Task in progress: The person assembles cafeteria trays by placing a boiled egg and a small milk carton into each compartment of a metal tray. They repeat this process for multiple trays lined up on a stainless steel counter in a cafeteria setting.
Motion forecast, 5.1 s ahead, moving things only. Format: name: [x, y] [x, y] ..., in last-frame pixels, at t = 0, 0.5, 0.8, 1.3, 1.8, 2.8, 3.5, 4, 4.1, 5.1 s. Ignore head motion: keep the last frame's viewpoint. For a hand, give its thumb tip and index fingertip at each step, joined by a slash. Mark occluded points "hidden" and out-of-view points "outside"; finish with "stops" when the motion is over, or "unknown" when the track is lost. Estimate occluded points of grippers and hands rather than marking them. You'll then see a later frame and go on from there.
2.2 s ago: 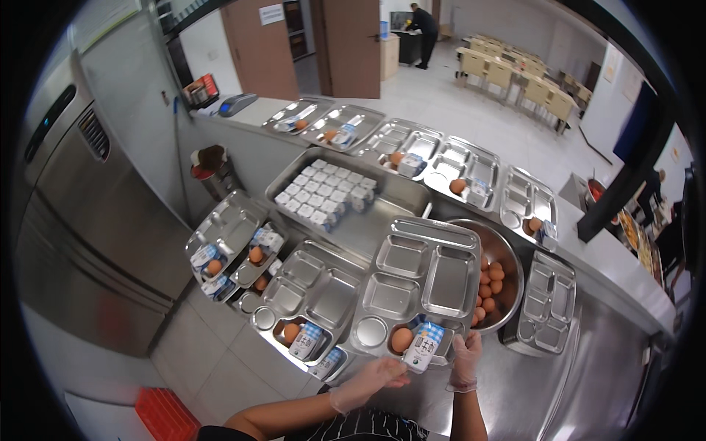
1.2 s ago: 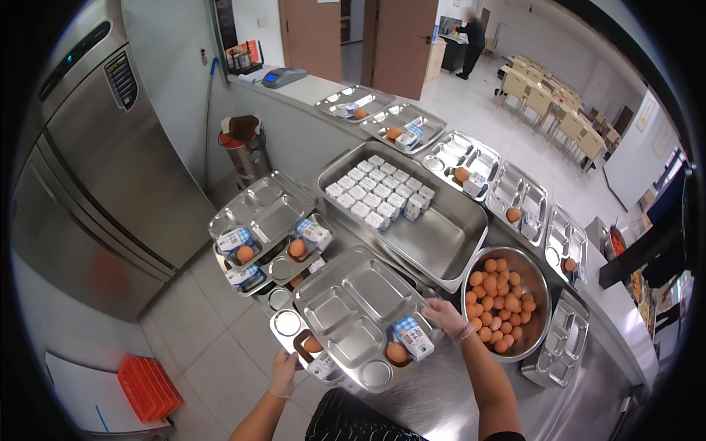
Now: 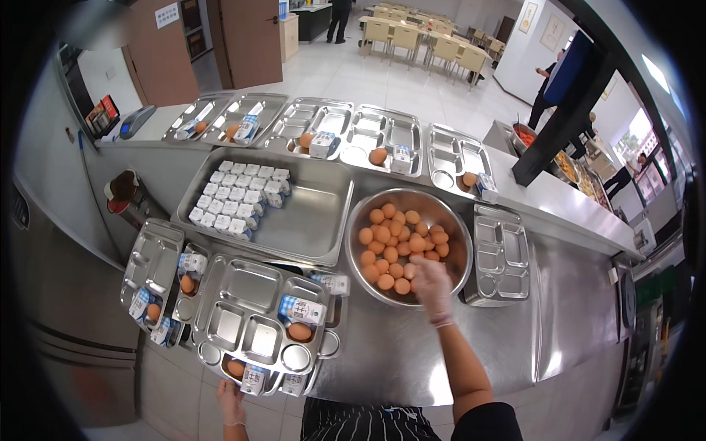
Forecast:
steel compartment tray: [263, 312] [263, 312] [263, 312] [263, 312] [263, 312] [263, 312] [260, 319] [268, 316] [270, 318] [276, 321]
brown egg: [299, 331] [299, 331] [299, 331] [299, 331] [299, 331] [299, 331] [302, 344] [312, 340] [315, 340] [320, 344]
blue and white milk carton: [301, 310] [301, 310] [301, 310] [301, 310] [301, 310] [301, 310] [302, 324] [314, 319] [317, 320] [322, 323]
left hand: [230, 380]/[232, 382] [225, 376]/[234, 377] [203, 371]/[202, 371] [179, 291]/[175, 280] [181, 292]/[180, 286] [185, 295]/[183, 285] [224, 377]/[225, 373] [231, 376]/[234, 373] [231, 376]/[234, 374] [215, 372]/[209, 367]
right hand: [416, 268]/[415, 261] [481, 265]/[478, 263] [487, 263]/[486, 261] [369, 333]/[368, 334] [355, 344]/[358, 350] [363, 349]/[364, 349] [343, 341]/[342, 344] [350, 334]/[351, 336] [351, 334]/[352, 337] [356, 336]/[358, 339]

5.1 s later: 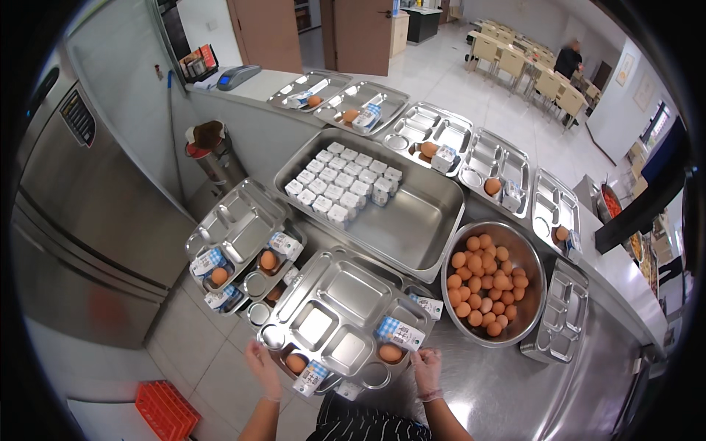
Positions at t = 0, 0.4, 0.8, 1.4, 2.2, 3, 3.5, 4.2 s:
steel compartment tray: [347, 318] [343, 320] [328, 318] [328, 313] [327, 317] [342, 310] [344, 303] [342, 304]
brown egg: [389, 353] [385, 357] [354, 362] [344, 366] [346, 374] [383, 345] [390, 324] [382, 327]
blue and white milk carton: [399, 334] [398, 341] [373, 353] [367, 357] [369, 360] [399, 322] [401, 303] [402, 299]
left hand: [263, 348]/[256, 341] [285, 324]/[280, 319] [278, 320]/[275, 310] [280, 305]/[281, 299] [281, 310]/[282, 302] [300, 326]/[292, 315] [279, 339]/[273, 331] [282, 359]/[290, 359]
right hand: [416, 352]/[417, 354] [402, 364]/[404, 362] [379, 383]/[376, 380] [394, 322]/[390, 322] [399, 304]/[403, 312] [424, 322]/[420, 322] [410, 325]/[407, 326] [411, 322]/[406, 325]

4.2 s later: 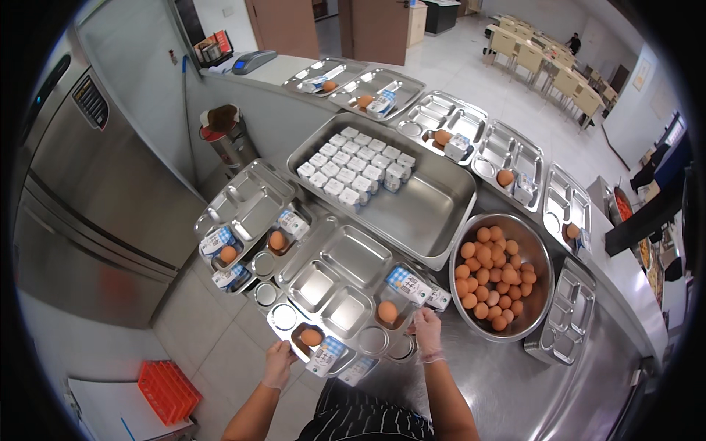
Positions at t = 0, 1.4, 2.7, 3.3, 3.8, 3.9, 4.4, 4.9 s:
steel compartment tray: [349, 287] [364, 291] stops
steel compartment tray: [568, 312] [555, 312] [559, 332] [516, 317] [513, 294] [512, 293] [504, 299] [493, 282]
brown egg: hidden [492, 302] [546, 368] [497, 378] [498, 346] [497, 344] [488, 352] [464, 325]
blue and white milk carton: hidden hidden hidden hidden [396, 179] [393, 182] [409, 221] [489, 345]
left hand: [286, 340]/[293, 341] [478, 302]/[485, 287] [521, 374]/[541, 360] [433, 215]/[441, 192] [391, 183]/[396, 178] [385, 186]/[390, 180] [383, 226]/[395, 211] [455, 343]/[448, 333]
right hand: [417, 311]/[412, 313] [565, 349]/[568, 351] [555, 387]/[558, 388] [534, 380]/[533, 375] [533, 361]/[533, 361] [534, 356]/[533, 358] [523, 358]/[528, 355] [507, 343]/[511, 345]

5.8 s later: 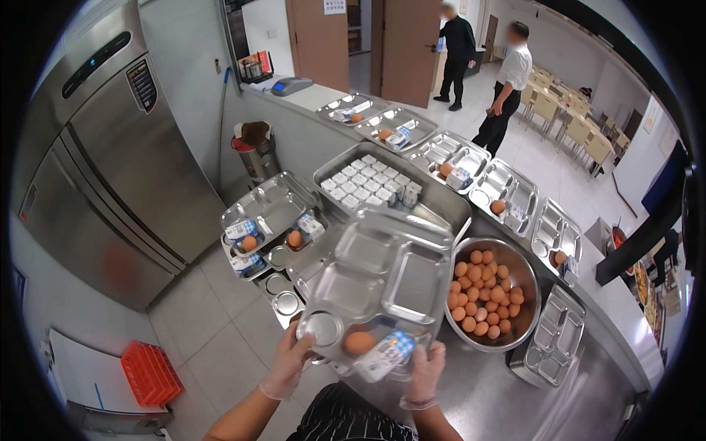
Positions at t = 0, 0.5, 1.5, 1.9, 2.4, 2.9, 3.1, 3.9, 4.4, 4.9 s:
steel compartment tray: [381, 289] [323, 289] [327, 277] [326, 268] stops
brown egg: [360, 343] [290, 315] [294, 300] stops
blue and white milk carton: [386, 355] [305, 326] [309, 313] [302, 311] stops
steel compartment tray: [555, 336] [555, 336] [555, 336] [555, 336] [555, 336] [546, 340] [546, 345] [542, 344] [557, 357] [514, 336]
brown egg: hidden hidden hidden hidden hidden hidden hidden [495, 274] [526, 360] [480, 385]
left hand: [309, 335]/[307, 320] [264, 309]/[266, 302] [264, 286]/[273, 285] [246, 273]/[254, 281] [333, 259]/[331, 242] [474, 287]/[477, 274] [476, 280]/[479, 275] [498, 275]/[500, 271] [521, 371]/[536, 354] [493, 360]/[516, 343]
right hand: [417, 347]/[423, 347] [338, 343]/[338, 344] [346, 339]/[342, 335] [378, 351]/[372, 350] [514, 363]/[512, 361] [553, 373]/[561, 373] [553, 376]/[556, 378] [546, 385]/[549, 386] [550, 403]/[547, 405] [516, 400]/[513, 399]

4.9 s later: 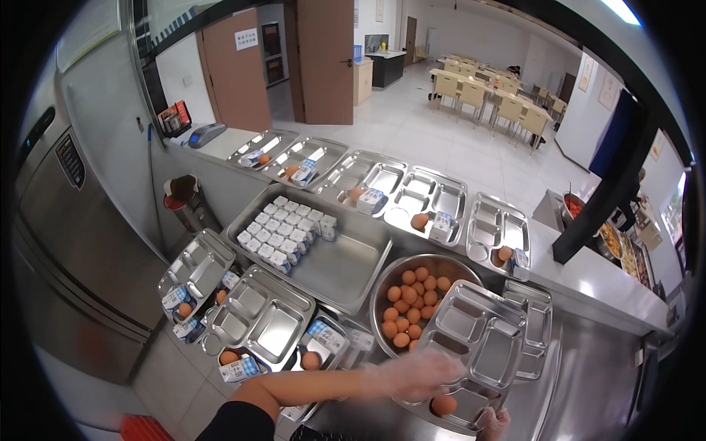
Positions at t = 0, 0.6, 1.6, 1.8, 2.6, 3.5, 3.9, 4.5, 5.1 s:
steel compartment tray: [466, 351] [449, 325] [439, 344] [439, 344] [405, 353] [245, 310] [246, 305] stops
brown egg: [443, 405] [428, 388] [410, 389] [408, 385] [386, 390] [280, 342] [282, 330] [279, 333] [269, 325]
blue and white milk carton: [328, 226] [328, 226] [333, 287] [335, 280] [408, 401] [290, 326] [291, 312] [286, 315] [275, 308]
left hand: [439, 389]/[460, 368] [327, 228]/[330, 218] [326, 290]/[327, 275] [327, 285]/[321, 278] [399, 422]/[387, 428] [226, 351]/[233, 347] [236, 351]/[243, 352] [224, 349]/[232, 356] [203, 333]/[209, 335]
right hand: [489, 410]/[485, 410] [474, 392]/[468, 391] [461, 401]/[459, 398] [459, 395]/[457, 393] [438, 401]/[437, 396] [301, 310]/[310, 313] [292, 293]/[301, 290] [295, 289]/[299, 287] [307, 302]/[313, 302]

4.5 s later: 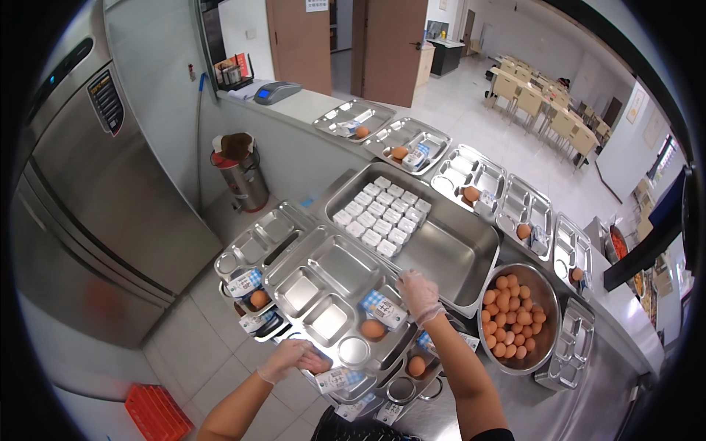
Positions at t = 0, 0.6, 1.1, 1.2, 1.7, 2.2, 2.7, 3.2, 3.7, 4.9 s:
steel compartment tray: [336, 295] [337, 291] [350, 301] [348, 301] [348, 301] [348, 301] hidden hidden hidden hidden
brown egg: [373, 329] [360, 318] [370, 321] [377, 332] [377, 332] [377, 332] hidden hidden hidden hidden
blue and white milk carton: [384, 310] [371, 301] [382, 303] [393, 311] [393, 311] [393, 311] hidden hidden hidden hidden
left hand: [311, 346]/[318, 354] [285, 327]/[288, 328] [317, 328]/[324, 326] [352, 363]/[359, 357] outside outside outside outside outside outside
right hand: [401, 283]/[404, 281] [432, 302]/[435, 302] [480, 384]/[475, 381] [479, 411]/[476, 406] outside outside outside outside outside unknown

